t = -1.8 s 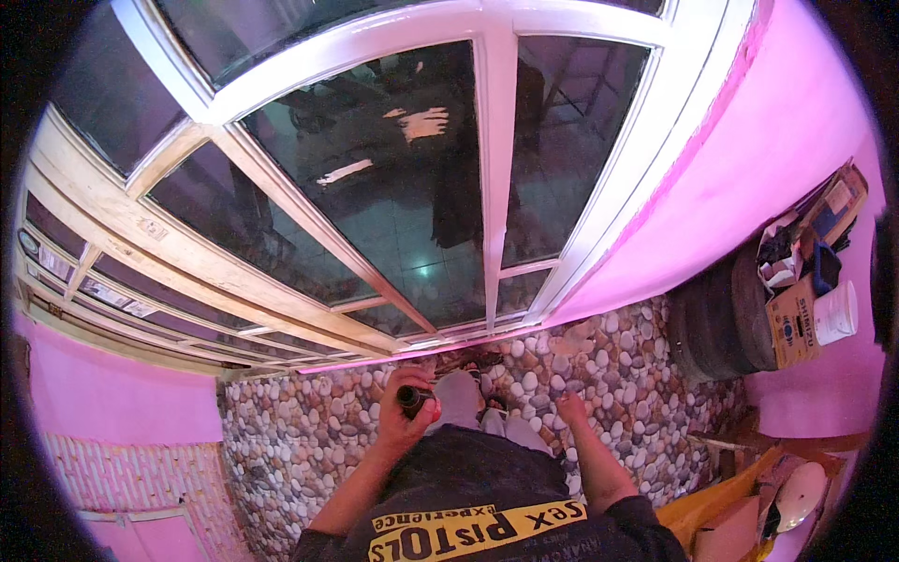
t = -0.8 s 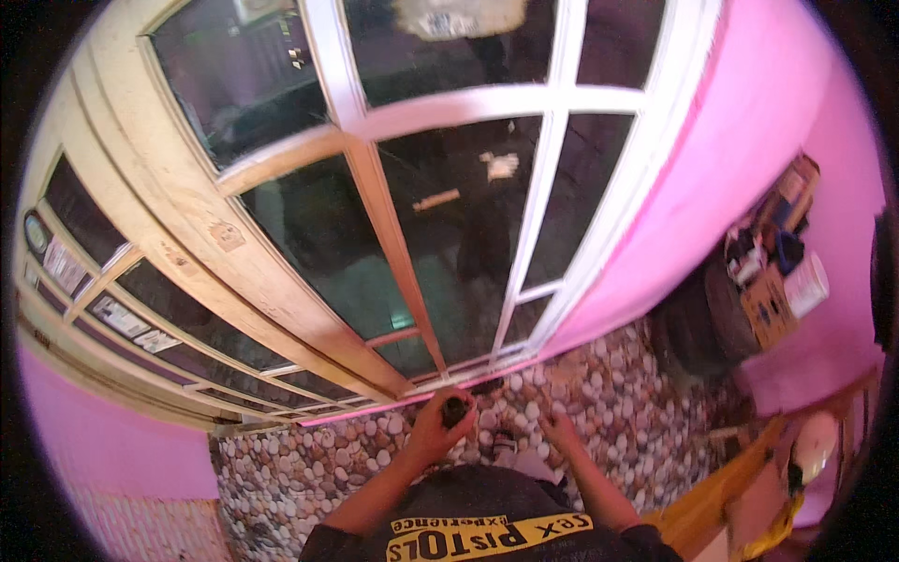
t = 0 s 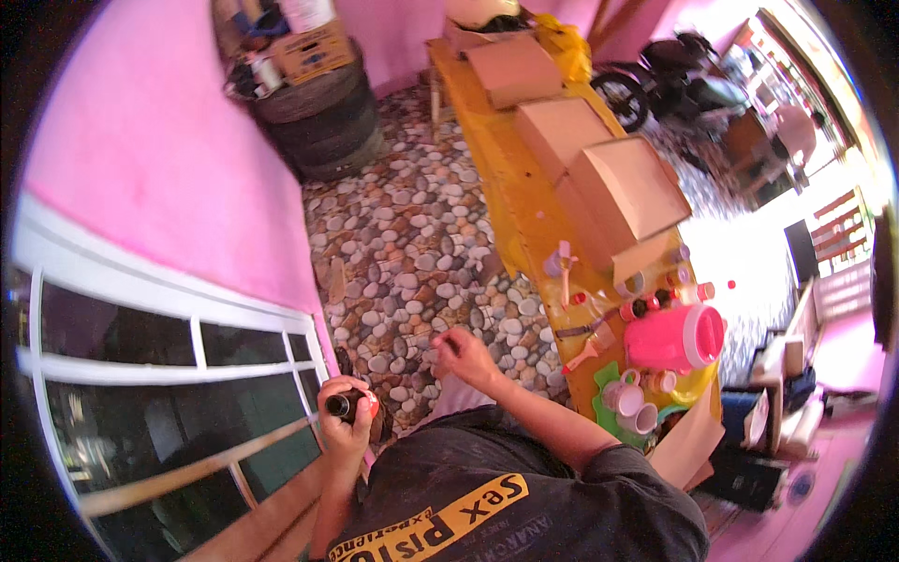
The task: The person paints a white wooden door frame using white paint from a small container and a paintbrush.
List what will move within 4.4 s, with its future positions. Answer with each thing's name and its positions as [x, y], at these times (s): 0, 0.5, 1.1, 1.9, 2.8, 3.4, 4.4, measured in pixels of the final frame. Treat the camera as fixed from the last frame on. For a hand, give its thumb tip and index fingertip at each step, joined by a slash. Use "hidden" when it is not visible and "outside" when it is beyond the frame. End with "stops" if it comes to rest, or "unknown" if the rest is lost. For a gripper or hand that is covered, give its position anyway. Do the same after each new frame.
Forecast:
brown glass bottle: [346, 406] [444, 304] [491, 268] [525, 262] stops
paintbrush with white-coated bristles: [565, 270] [565, 270] [566, 265] [593, 309] stops
left hand: [367, 399]/[349, 388] [471, 310]/[466, 280] [511, 279]/[515, 256] [533, 271]/[536, 253] stops
right hand: [436, 344]/[440, 340] [559, 296]/[577, 296] [557, 290]/[563, 292] [571, 333]/[578, 336] [569, 328]/[576, 331] stops

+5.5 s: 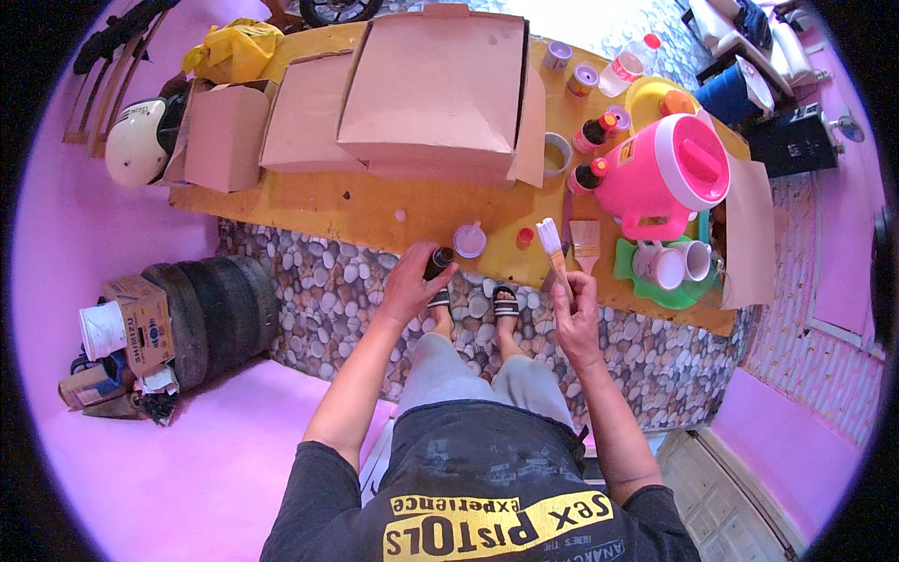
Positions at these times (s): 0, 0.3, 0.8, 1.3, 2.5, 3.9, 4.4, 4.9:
brown glass bottle: [437, 263] [438, 279] [516, 297] [535, 270] [539, 255] [547, 268] [542, 257] [536, 254]
paintbrush with white-coated bristles: [556, 257] [574, 260] [598, 283] [589, 271] [607, 304] [620, 243] [568, 233] [545, 230]
red bottle cap: [524, 237] [524, 237] [524, 237] [524, 237] [530, 235] [576, 262] [559, 259] [548, 258]
left hand: [454, 268]/[442, 252] [460, 287]/[445, 262] [529, 313]/[526, 282] [549, 285]/[543, 256] [530, 232]/[534, 218] [562, 278]/[564, 246] [544, 274]/[546, 237] [545, 265]/[548, 239]
right hand: [556, 288]/[562, 279] [573, 290]/[581, 283] [588, 308]/[598, 307] [578, 296]/[589, 299] [597, 323]/[605, 323] [571, 266]/[580, 262] [552, 266]/[568, 256] [545, 266]/[562, 248]

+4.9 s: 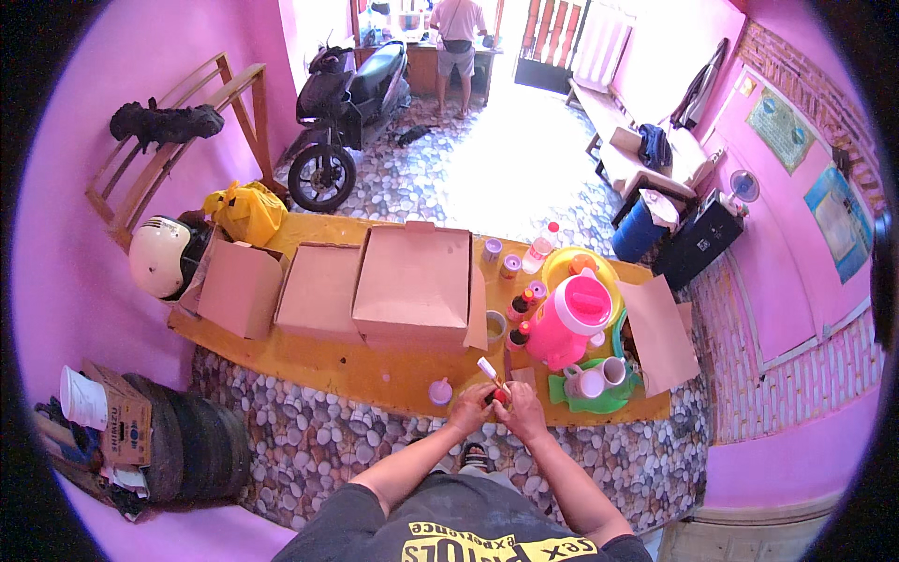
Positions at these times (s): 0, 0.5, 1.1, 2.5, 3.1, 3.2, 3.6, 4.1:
paintbrush with white-coated bristles: [494, 378] [492, 379] [489, 381] [498, 385] [520, 375] [539, 372] [550, 397] [567, 410]
red bottle cap: [499, 395] [502, 392] hidden [504, 395] [515, 388] [525, 388] [534, 408] [543, 420]
left hand: [498, 405]/[498, 386] [501, 404]/[500, 388] [499, 405]/[500, 388] [502, 407]/[499, 390] [502, 406]/[502, 388] [504, 406]/[502, 387] [501, 408]/[494, 380] [390, 384]/[384, 372]
right hand: [498, 403]/[508, 388] [501, 399]/[505, 388] [500, 402]/[502, 388] [504, 402]/[507, 388] [513, 396]/[520, 385] [523, 395]/[532, 384] [531, 415]/[541, 404] [540, 424]/[550, 415]

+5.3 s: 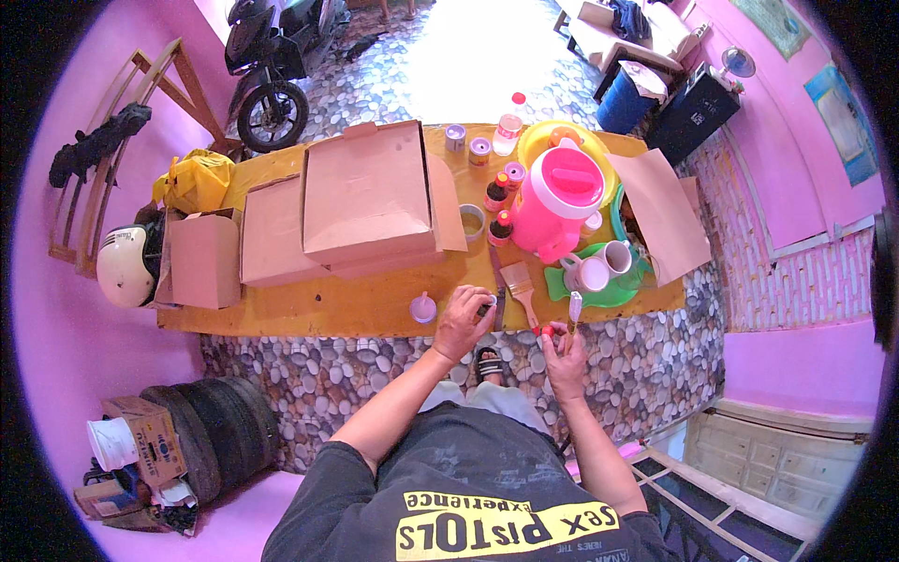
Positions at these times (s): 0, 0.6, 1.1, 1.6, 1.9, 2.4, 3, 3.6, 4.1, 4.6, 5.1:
paintbrush with white-coated bristles: [573, 319] [568, 310] [564, 306] [560, 303] [543, 293] [491, 286] [469, 300] [477, 286] [515, 274] [484, 305] [406, 335]
red bottle cap: [548, 330] [542, 325] [541, 323] [537, 320] [523, 311] [486, 303] [484, 304] [482, 304] [485, 288] stops
left hand: [493, 309]/[491, 300] [493, 311]/[490, 295] [491, 294]/[488, 293] [493, 294]/[490, 296] [494, 291]/[491, 293] [481, 308]/[474, 295] [490, 314]/[480, 302] [489, 313]/[484, 296] [496, 299]/[482, 275] [462, 340]/[448, 323] [417, 338]/[434, 339]
right hand: [544, 337]/[555, 327] [541, 333]/[550, 319] [539, 328]/[549, 317] [534, 326]/[543, 315] [522, 317]/[531, 303] [491, 307]/[498, 294] [488, 310]/[488, 299] [480, 303]/[495, 294] [508, 299]/[526, 302] [496, 328]/[496, 329] [437, 338]/[439, 331]

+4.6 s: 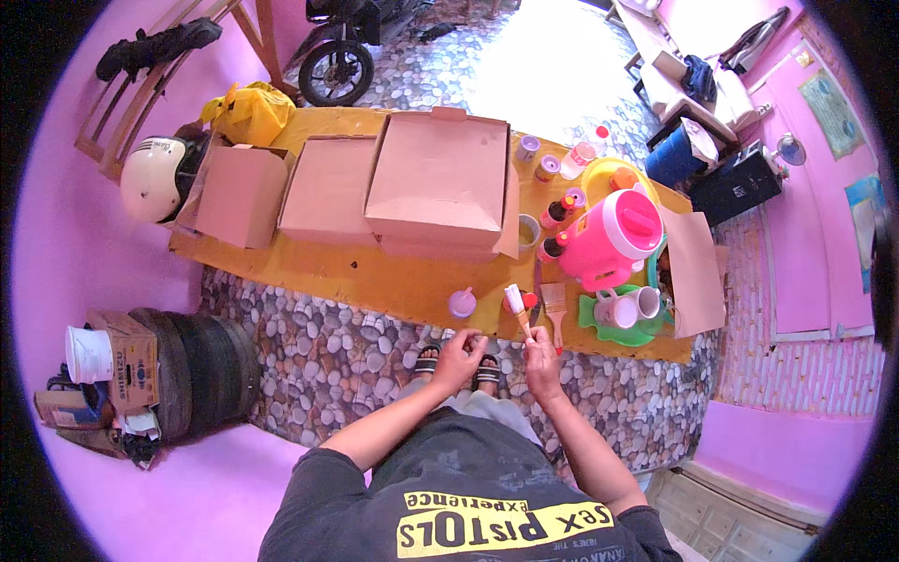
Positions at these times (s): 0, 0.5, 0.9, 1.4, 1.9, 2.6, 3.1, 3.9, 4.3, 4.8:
paintbrush with white-coated bristles: [521, 315] [435, 324] [437, 305] [452, 300] [457, 304] [463, 301] [495, 306] [589, 363] [631, 389] [661, 450]
small open paint can: [462, 303] [462, 303] [462, 303] [460, 305] [463, 306] [474, 304] [514, 317] [620, 393] [661, 428] [671, 490]
thin stirring stick: [468, 292] [468, 292] [471, 293] [470, 298] [471, 298] [486, 299] [519, 321] [633, 402] [674, 446] hidden
left hand: [490, 342]/[479, 323] [445, 330]/[460, 334] [460, 325]/[443, 318] [475, 322]/[455, 292] [473, 322]/[460, 300] [480, 329]/[471, 290] [508, 347]/[509, 301] [582, 404]/[614, 371] [618, 435]/[649, 408] [633, 483]/[664, 468]
right hand: [528, 339]/[526, 340] [468, 335]/[470, 328] [477, 294]/[480, 287] [476, 305]/[480, 299] [480, 305]/[483, 300] [489, 309]/[497, 304] [522, 334]/[531, 329] [617, 410]/[626, 410] [656, 444]/[666, 447] [669, 501]/[676, 507]

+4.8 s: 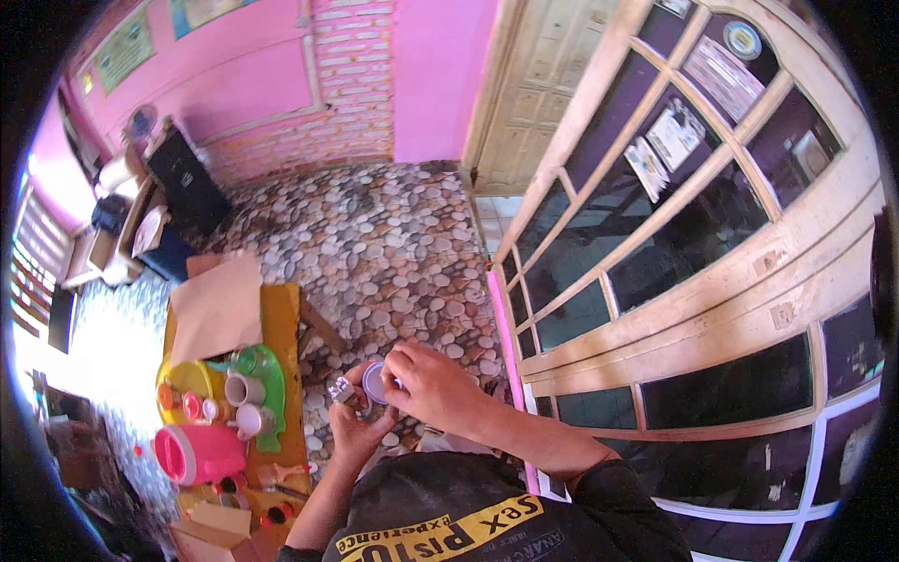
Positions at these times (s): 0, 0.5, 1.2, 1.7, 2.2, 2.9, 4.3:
paintbrush with white-coated bristles: [343, 391] [441, 323] [504, 292] [517, 314] [530, 356] [551, 369] [560, 378]
small open paint can: [378, 382] [477, 332] [520, 309] [517, 337] [536, 380] [553, 398] [556, 402]
left hand: [394, 406]/[369, 369] [478, 365]/[478, 327] [503, 344]/[525, 316] [502, 361]/[530, 337] [517, 393]/[544, 369] [532, 412]/[559, 388] [535, 422]/[564, 394]
right hand: [389, 389]/[395, 376] [492, 346]/[505, 337] [531, 311]/[537, 314] [529, 339]/[536, 337] [546, 393]/[552, 393] [568, 411]/[580, 411] [562, 414]/[568, 419]

